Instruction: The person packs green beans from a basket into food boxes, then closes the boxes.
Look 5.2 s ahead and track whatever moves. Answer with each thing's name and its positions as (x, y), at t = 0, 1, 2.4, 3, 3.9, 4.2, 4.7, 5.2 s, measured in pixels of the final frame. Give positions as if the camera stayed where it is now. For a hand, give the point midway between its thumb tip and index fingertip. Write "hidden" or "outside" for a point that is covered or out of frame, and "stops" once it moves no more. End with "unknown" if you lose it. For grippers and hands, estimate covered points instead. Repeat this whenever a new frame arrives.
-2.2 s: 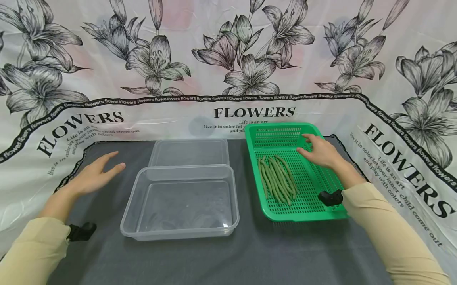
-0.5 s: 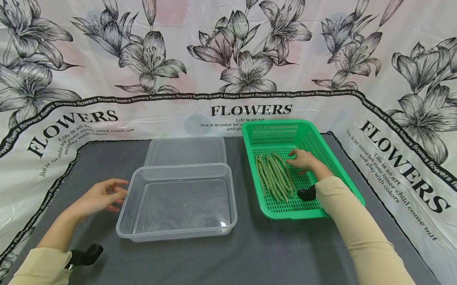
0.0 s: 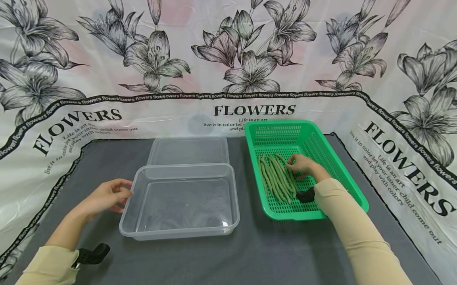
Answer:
green bean: (289, 170) (290, 167) (286, 148) (275, 145) (238, 159) (224, 165) (200, 179) (185, 186)
right hand: (289, 165) (292, 165) (288, 146) (277, 144) (240, 157) (226, 164) (202, 175) (188, 183)

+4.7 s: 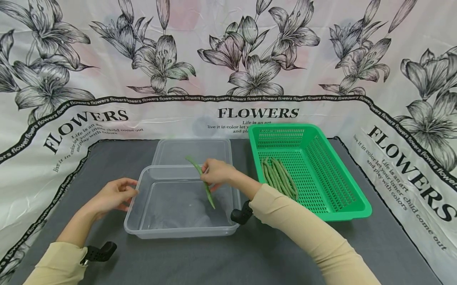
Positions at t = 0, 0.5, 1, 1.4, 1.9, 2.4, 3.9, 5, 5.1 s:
green bean: (204, 180) (189, 186) (176, 192) (171, 193) (153, 204) stops
right hand: (206, 176) (192, 183) (180, 189) (175, 190) (169, 187) (175, 180) (240, 135) (282, 147) (283, 149)

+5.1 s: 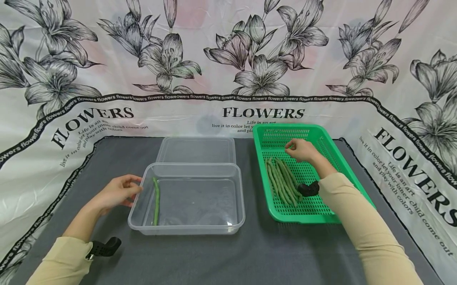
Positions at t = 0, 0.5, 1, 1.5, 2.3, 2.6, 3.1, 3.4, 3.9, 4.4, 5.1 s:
green bean: (291, 176) (291, 176) (291, 176) (292, 177) (292, 174) (295, 169) (296, 160) (294, 152) (285, 145) (265, 148) (238, 161)
right hand: (288, 149) (292, 161) (293, 169) (293, 173) (293, 170) (294, 164) (294, 152) (292, 146) (282, 137) (262, 140) (235, 152)

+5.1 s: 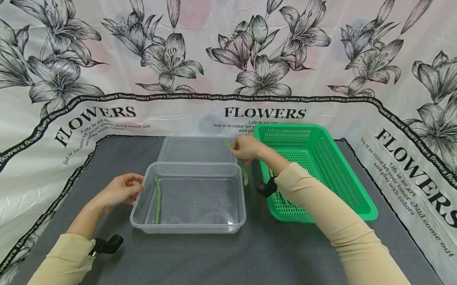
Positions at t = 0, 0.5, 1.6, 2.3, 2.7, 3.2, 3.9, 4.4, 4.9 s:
green bean: (239, 161) (218, 172) (183, 191) (172, 196) (167, 198) stops
right hand: (236, 151) (216, 163) (184, 181) (176, 188) (170, 190) (168, 182) (182, 172) (208, 160) (243, 149)

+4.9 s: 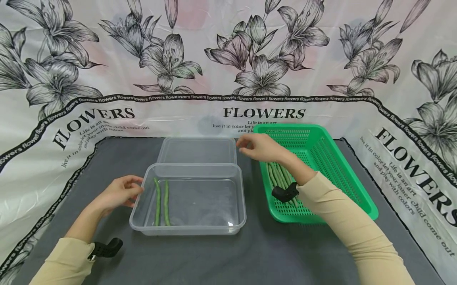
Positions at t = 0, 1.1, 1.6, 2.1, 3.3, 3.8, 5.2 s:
green bean: hidden (288, 176) (288, 176) (288, 176) (289, 171) (288, 160) (252, 151)
right hand: (242, 149) (289, 153) (290, 162) (290, 168) (287, 161) (285, 152) (250, 142)

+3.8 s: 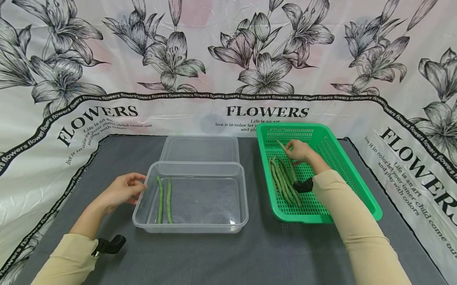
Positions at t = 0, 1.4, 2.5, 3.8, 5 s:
green bean: (291, 159) (255, 150) (209, 175) (175, 196) (179, 201)
right hand: (288, 151) (253, 141) (206, 163) (179, 185) (178, 174)

